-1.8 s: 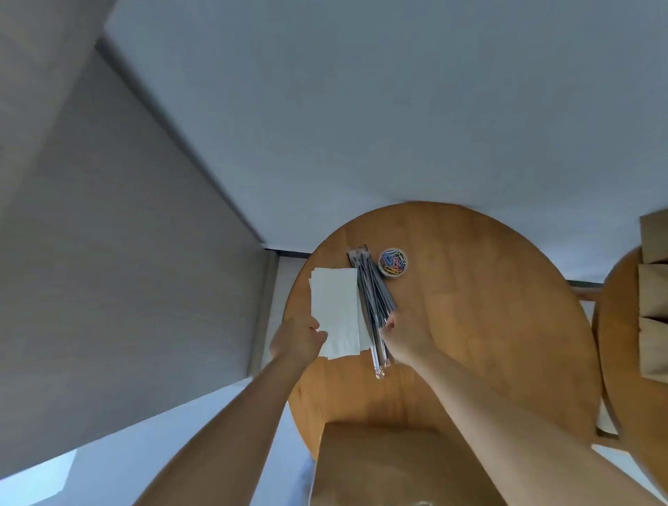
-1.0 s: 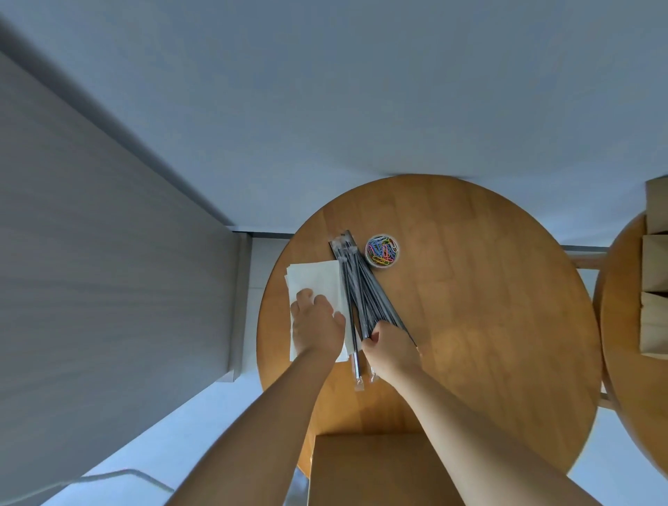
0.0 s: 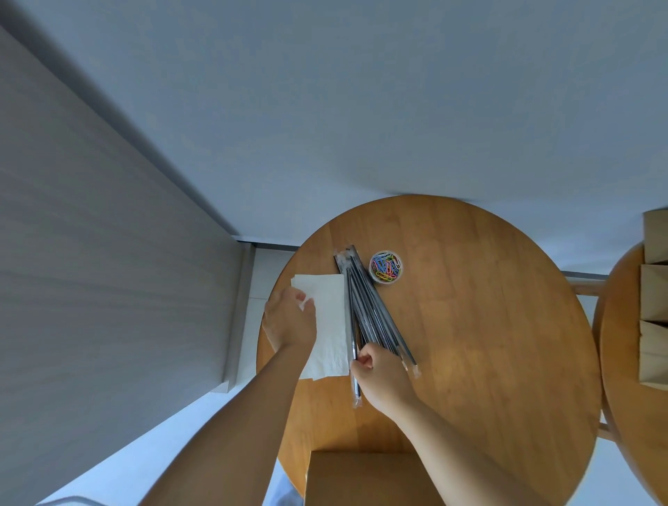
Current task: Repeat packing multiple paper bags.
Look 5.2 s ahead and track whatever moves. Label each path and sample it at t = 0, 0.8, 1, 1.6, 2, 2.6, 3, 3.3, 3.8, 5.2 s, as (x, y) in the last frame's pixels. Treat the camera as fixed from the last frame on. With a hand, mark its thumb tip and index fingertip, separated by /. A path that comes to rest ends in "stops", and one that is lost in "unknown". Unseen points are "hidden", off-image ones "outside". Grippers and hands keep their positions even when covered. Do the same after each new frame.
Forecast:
brown paper bag: (371, 481) (371, 481) (371, 481) (371, 481) (375, 479) (387, 479) (387, 479) (387, 479) (387, 479) (380, 451)
white paper napkin: (323, 321) (382, 381) outside hidden outside outside hidden hidden hidden hidden
black wrapped straw: (354, 334) (368, 389) (460, 504) hidden outside outside hidden hidden hidden hidden
left hand: (308, 292)/(298, 290) (374, 366)/(377, 349) outside/(504, 484) outside outside (355, 440)/(372, 396) (351, 314)/(356, 315) (356, 306)/(358, 312) (350, 311)/(354, 315) outside
right hand: (354, 357)/(355, 363) (370, 418)/(380, 412) outside/(598, 412) unknown

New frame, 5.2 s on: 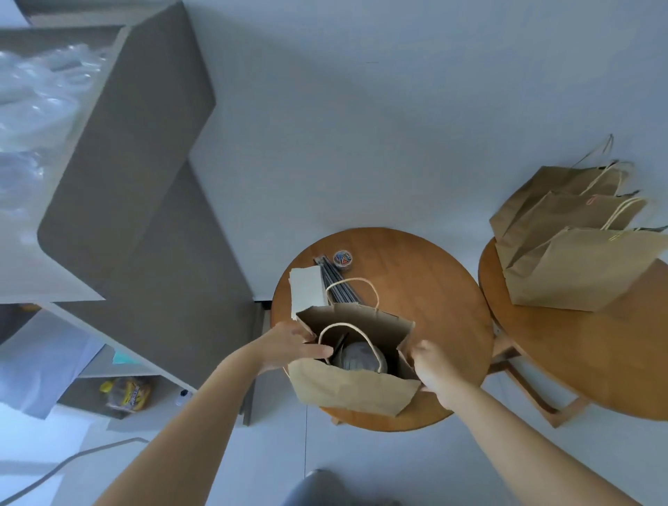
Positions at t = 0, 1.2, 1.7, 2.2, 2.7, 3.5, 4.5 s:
brown paper bag: (355, 367) (358, 376) (365, 381) (366, 382) (367, 369) (377, 347) (545, 387)
yellow paper clip: hidden hidden (362, 328) (358, 334) (354, 327) (385, 299) outside
left hand: (332, 347)/(318, 338) (350, 335)/(340, 331) (355, 336)/(348, 340) (354, 334)/(350, 340) (346, 320)/(343, 323) (377, 292)/(373, 298) (618, 348)/(620, 337)
right hand: (415, 346)/(405, 348) (371, 351)/(370, 363) (359, 317)/(357, 320) (357, 325)/(368, 343) (430, 315)/(424, 319) (405, 315)/(413, 310) outside

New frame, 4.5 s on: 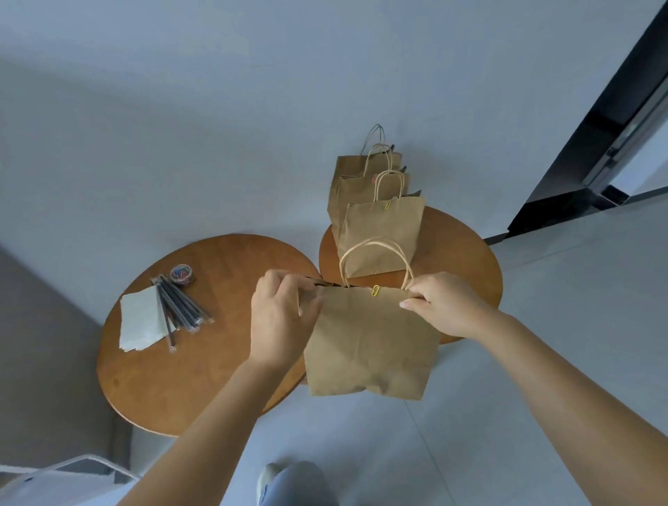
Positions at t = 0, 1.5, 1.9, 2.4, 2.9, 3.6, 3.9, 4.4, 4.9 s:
brown paper bag: (371, 342) (393, 274) (394, 264) (383, 265) stops
yellow paper clip: (376, 291) hidden (400, 229) (400, 229) hidden hidden hidden hidden hidden
left hand: (315, 293)/(310, 285) (388, 235)/(390, 233) (396, 257)/(399, 228) (313, 310)/(299, 264) outside unknown
right hand: (399, 297)/(423, 310) (412, 234)/(414, 239) (429, 251)/(429, 240) (340, 272)/(321, 247) outside unknown

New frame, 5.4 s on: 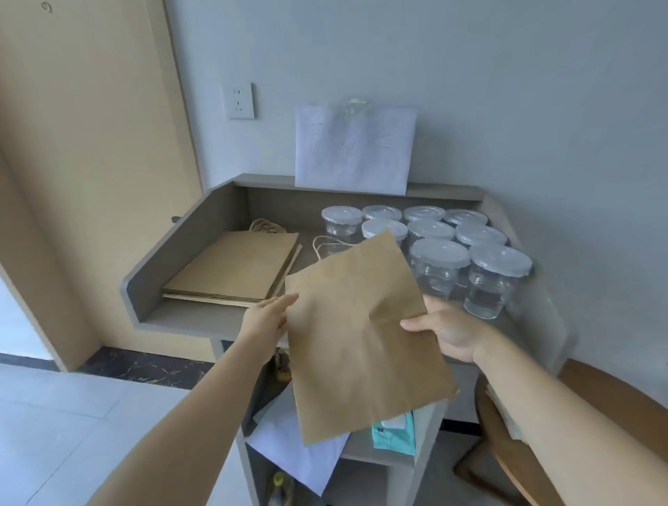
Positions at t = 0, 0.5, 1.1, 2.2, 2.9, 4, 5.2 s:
brown paper bag: (363, 336) (482, 468) outside outside outside outside outside
left hand: (299, 299)/(295, 302) (449, 433)/(456, 422) outside outside outside (651, 440)/(598, 434) (656, 403)/(627, 392)
right hand: (399, 325)/(386, 310) (599, 453)/(598, 424) outside outside outside outside outside

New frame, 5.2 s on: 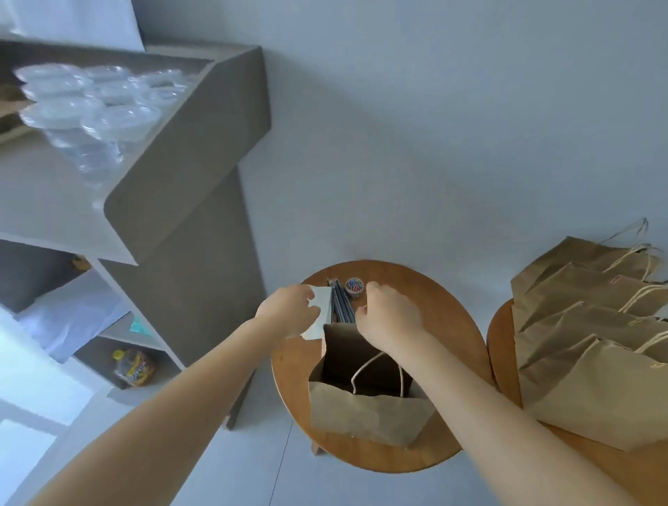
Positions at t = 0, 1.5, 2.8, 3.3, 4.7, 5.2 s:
clear lidded plastic cup: (78, 136) (53, 140) (387, 450) (449, 344) (367, 400) (375, 395)
left hand: (316, 302)/(313, 292) (71, 156)/(62, 149) (304, 401)/(321, 377) (360, 410)/(370, 338) (360, 401)/(353, 328) (348, 321)/(344, 311)
right hand: (361, 300)/(365, 288) (4, 141)/(38, 129) (352, 460)/(409, 387) (417, 340)/(481, 310) (362, 422)/(364, 371) (369, 289)/(367, 296)

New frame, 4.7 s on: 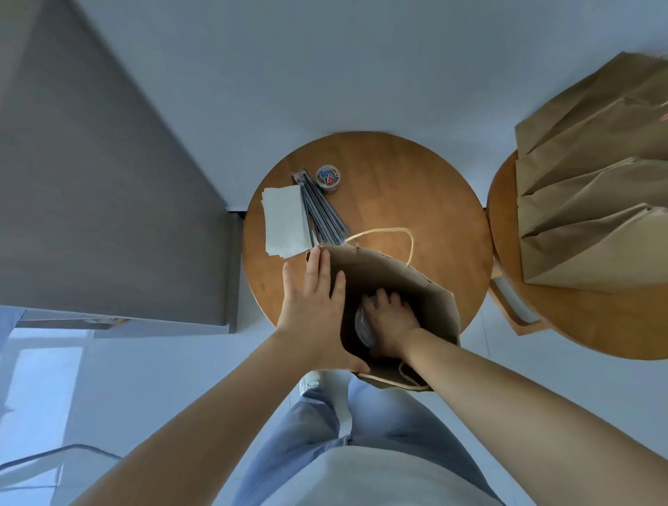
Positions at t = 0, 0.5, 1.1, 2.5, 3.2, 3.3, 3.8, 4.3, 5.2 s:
brown paper bag: (381, 313) (365, 316) stops
white paper napkin: (286, 220) (286, 220) (286, 220) (288, 218) (275, 210) (271, 203) (310, 166) (447, 203) (346, 308)
black wrapped straw: (309, 217) (309, 217) (309, 217) (294, 209) (273, 182) (271, 173) (311, 173) (458, 217) hidden
left hand: (371, 356)/(343, 262) (336, 264)/(327, 246) (264, 231)/(266, 236) (279, 221)/(269, 213) (262, 186)/(261, 194) (263, 183)/(268, 183) (313, 158)/(316, 156) (434, 211)/(445, 204) (327, 350)/(304, 282)
right hand: (369, 347)/(361, 291) (367, 237)/(363, 242) (313, 206)/(310, 214) (297, 221)/(294, 215) (272, 187)/(271, 188) (272, 181)/(270, 179) (308, 188)/(318, 190) (469, 173)/(469, 157) (398, 288)/(386, 278)

